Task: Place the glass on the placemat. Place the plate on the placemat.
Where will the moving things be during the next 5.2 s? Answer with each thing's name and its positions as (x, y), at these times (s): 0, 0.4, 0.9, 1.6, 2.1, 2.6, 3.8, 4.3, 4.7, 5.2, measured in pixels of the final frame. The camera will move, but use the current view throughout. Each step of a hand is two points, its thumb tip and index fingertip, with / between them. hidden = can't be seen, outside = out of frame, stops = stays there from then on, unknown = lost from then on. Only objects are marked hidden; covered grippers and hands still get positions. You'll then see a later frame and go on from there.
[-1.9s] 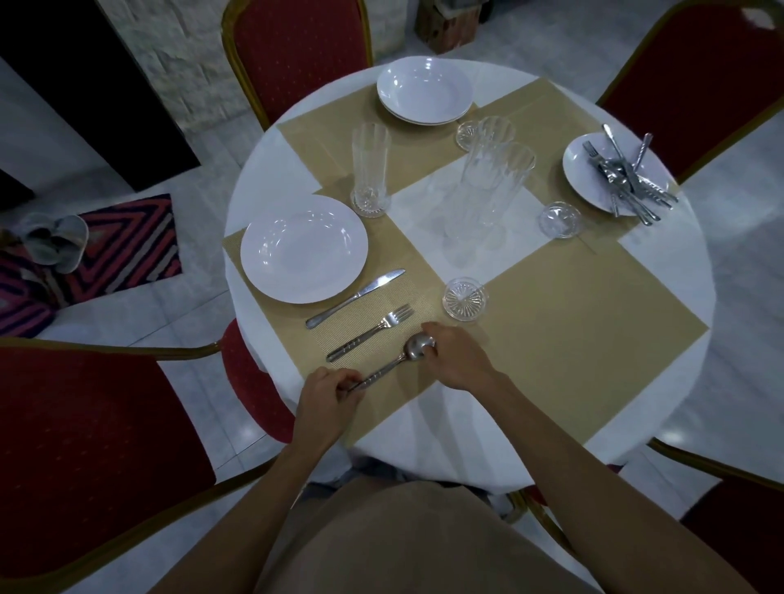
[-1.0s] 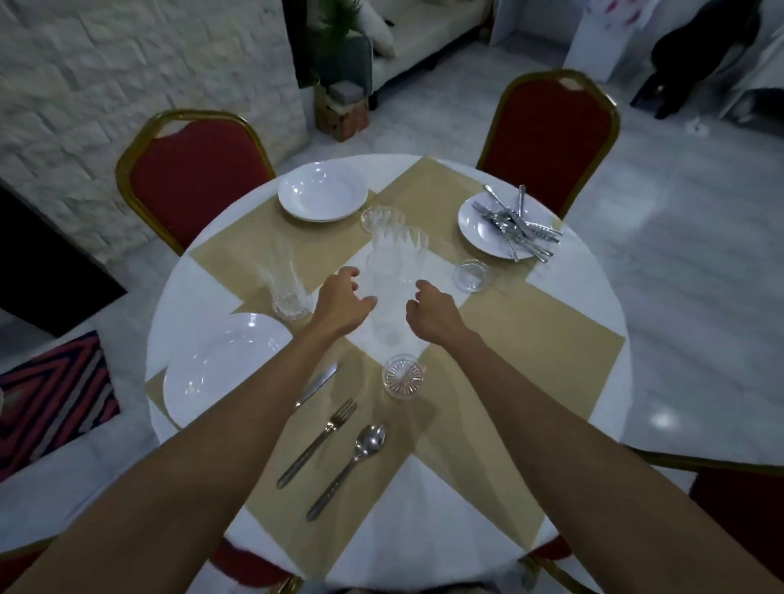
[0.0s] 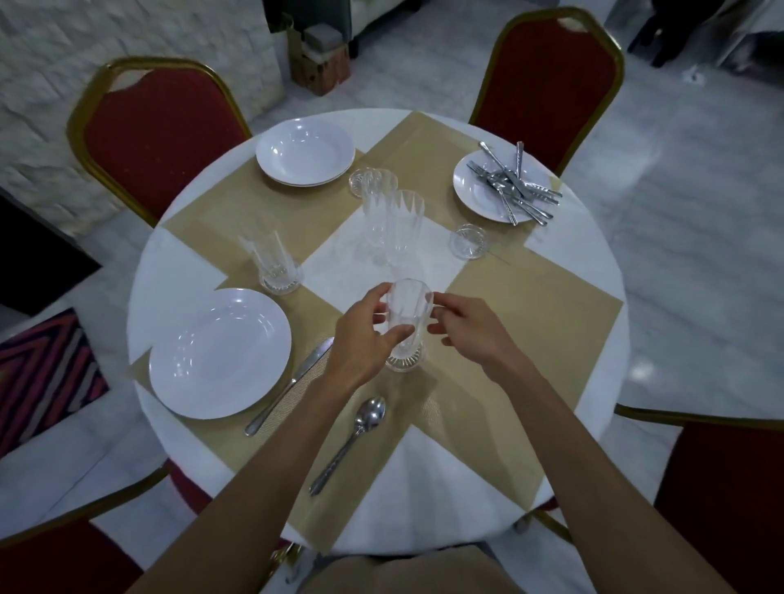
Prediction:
white plate: (305, 151) (305, 151) (305, 151) (305, 151) (305, 149) (307, 152) (494, 199) (535, 349) (498, 399) (493, 403)
left hand: (411, 327)/(393, 283) (415, 339)/(396, 296) (361, 316)/(367, 277) (312, 149)/(307, 149) (266, 151)/(254, 157) (266, 157)/(262, 160) (441, 227)/(450, 213) (503, 385)/(508, 362) (469, 442)/(465, 421) (461, 446)/(467, 437)
right hand: (442, 311)/(418, 298) (443, 326)/(422, 309) (463, 277)/(453, 267) (371, 130)/(362, 133) (344, 148)/(353, 151) (338, 158)/(353, 152) (572, 215)/(568, 225) (600, 353)/(602, 361) (564, 398)/(564, 404) (559, 401)/(573, 408)

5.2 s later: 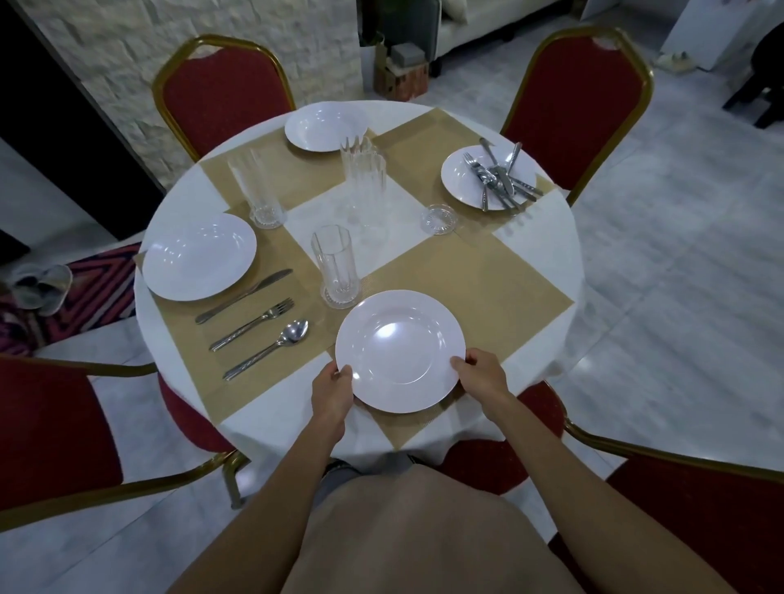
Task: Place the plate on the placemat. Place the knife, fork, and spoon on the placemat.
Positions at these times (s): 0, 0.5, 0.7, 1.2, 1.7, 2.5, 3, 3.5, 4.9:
left hand: (349, 369)/(357, 364) (355, 365)/(356, 361) (356, 381)/(356, 377) (410, 432)/(413, 428) (642, 444)/(638, 433) (693, 369)/(688, 364) (657, 276)/(652, 273) (621, 207)/(611, 208) (494, 198)/(494, 198)
right hand: (457, 361)/(466, 369) (461, 367)/(456, 372) (472, 385)/(471, 388) (501, 431)/(510, 414) (720, 467)/(706, 468) (778, 352)/(747, 340) (719, 242)/(702, 247) (640, 167)/(634, 179) (518, 162)/(515, 169)

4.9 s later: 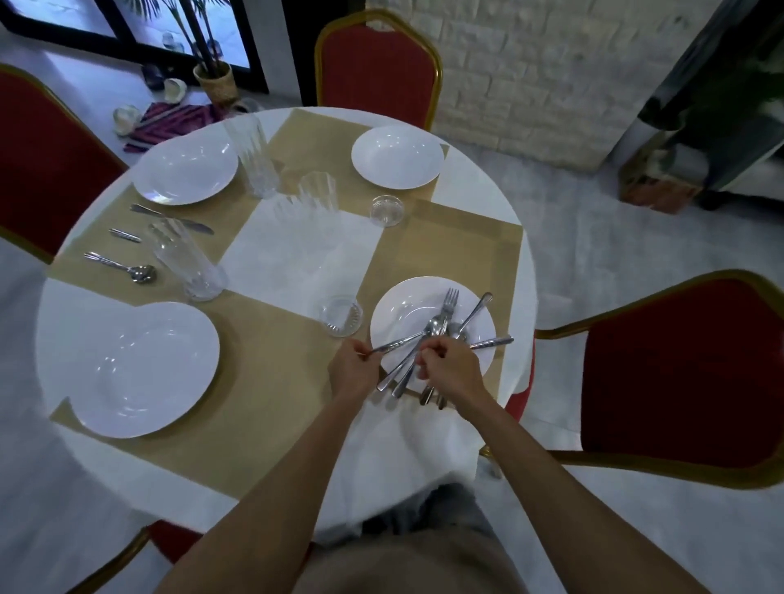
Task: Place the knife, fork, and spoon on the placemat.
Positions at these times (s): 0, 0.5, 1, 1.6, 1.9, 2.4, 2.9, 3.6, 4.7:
silver spoon: (405, 339) (375, 350) (305, 387) (303, 424) (306, 423) (306, 423) (306, 422) stops
silver table knife: hidden hidden (425, 344) (425, 344) (425, 344) (425, 344) (425, 344) (425, 344) (342, 348)
left hand: (377, 354)/(373, 354) (345, 370)/(342, 370) (268, 438)/(265, 430) (279, 478)/(275, 466) (283, 478)/(278, 469) (286, 478)/(277, 468) (286, 477)/(278, 472) (300, 430)/(296, 431) (309, 394)/(315, 397)
right hand: (431, 350)/(420, 353) (400, 312)/(415, 337) (323, 358)/(321, 365) (315, 399)/(318, 402) (310, 399)/(322, 401) (305, 402)/(332, 393) (310, 403)/(328, 394) (354, 376)/(362, 365) (356, 333)/(358, 353)

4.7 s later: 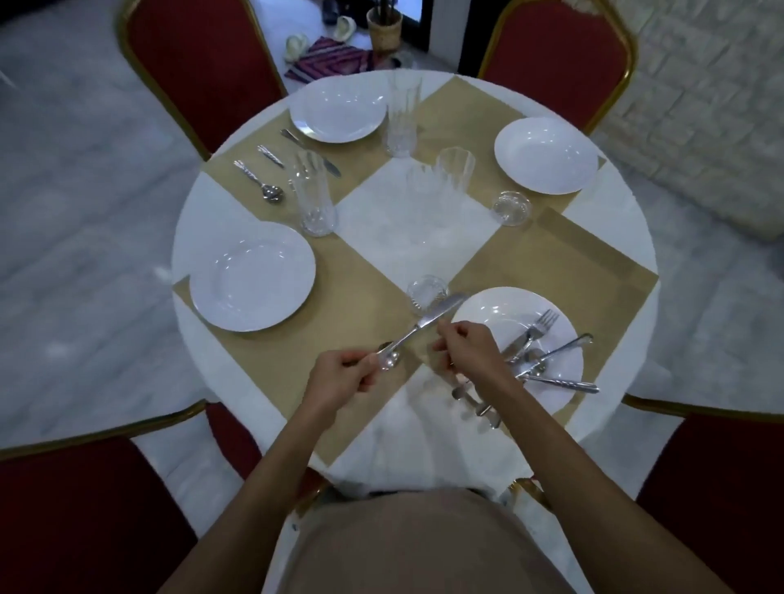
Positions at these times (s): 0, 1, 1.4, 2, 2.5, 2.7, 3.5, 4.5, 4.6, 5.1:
silver table knife: (416, 327) (319, 322) stops
silver fork: hidden hidden hidden hidden hidden hidden (518, 368) (351, 327) (334, 338) (327, 347)
left hand: (377, 358)/(381, 364) (277, 356)/(276, 350) (280, 360)/(273, 349) (443, 361)/(447, 355) (505, 379)/(515, 378) (506, 380)/(516, 380) (513, 373)/(512, 373) (335, 368)/(337, 362) (313, 375)/(319, 364) (297, 383)/(298, 366)
right hand: (441, 321)/(434, 340) (336, 303)/(327, 308) (335, 306)/(334, 319) (484, 331)/(483, 333) (566, 387)/(559, 381) (563, 390)/(561, 389) (555, 383)/(583, 388) (344, 333)/(352, 339) (331, 329)/(343, 337) (333, 336)/(337, 342)

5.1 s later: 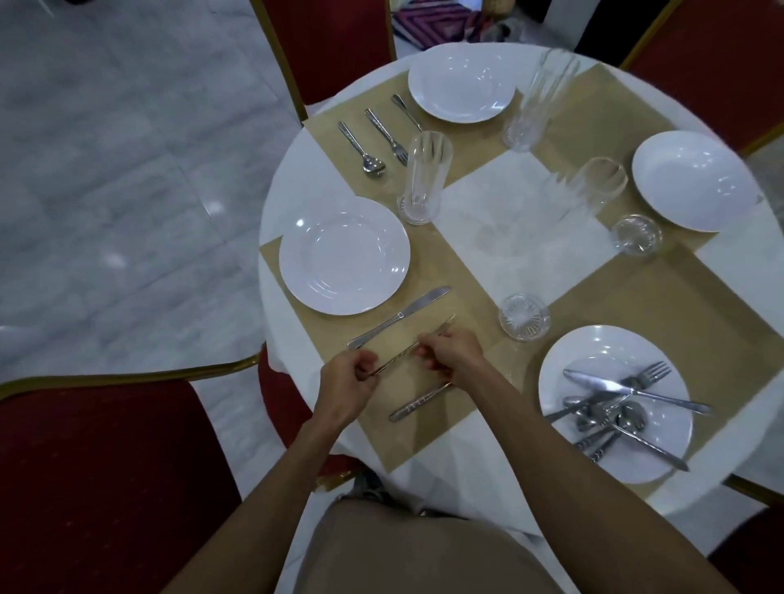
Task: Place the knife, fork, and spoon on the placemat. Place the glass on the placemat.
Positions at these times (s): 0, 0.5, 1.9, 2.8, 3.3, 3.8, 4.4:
tall clear glass: (546, 205) (546, 205) (565, 245) (551, 299) stops
left hand: (375, 380)/(378, 362) (385, 378)/(383, 356) (560, 252)/(562, 216) (546, 303)/(546, 267) (528, 328)/(523, 305) (559, 394)/(562, 410) (574, 408)/(565, 415)
right hand: (420, 339)/(425, 347) (425, 334)/(435, 355) (612, 271)/(596, 242) (589, 326)/(583, 302) (593, 339)/(589, 320) (619, 427)/(608, 422) (673, 423)/(660, 426)

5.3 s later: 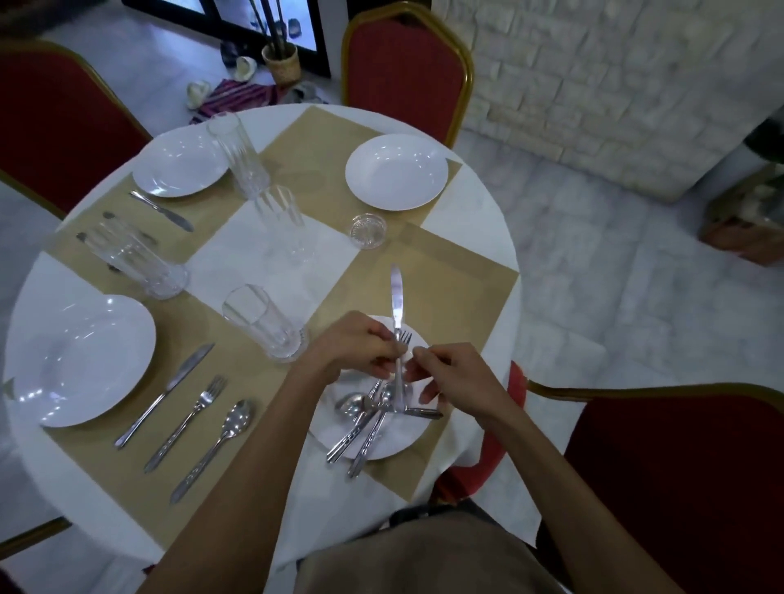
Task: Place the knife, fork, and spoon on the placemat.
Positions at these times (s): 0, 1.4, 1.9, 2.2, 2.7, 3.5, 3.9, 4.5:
silver table knife: (398, 333) (408, 309) (416, 319) (414, 321) (412, 324) (401, 316) stops
silver table knife: hidden (390, 367) (390, 367) (390, 367) (390, 367) (390, 367) (392, 366) (409, 367)
left hand: (404, 350)/(396, 355) (387, 295)/(379, 299) (404, 309)/(407, 305) (400, 313)/(401, 308) (399, 317)/(400, 312) (377, 331)/(381, 325) (371, 365)/(375, 365) (396, 355)/(384, 376)
right hand: (417, 346)/(408, 371) (451, 341)/(446, 331) (461, 347)/(459, 337) (457, 344)/(455, 339) (458, 346)/(456, 341) (449, 335)/(448, 330) (433, 342)/(432, 341) (440, 365)/(435, 363)

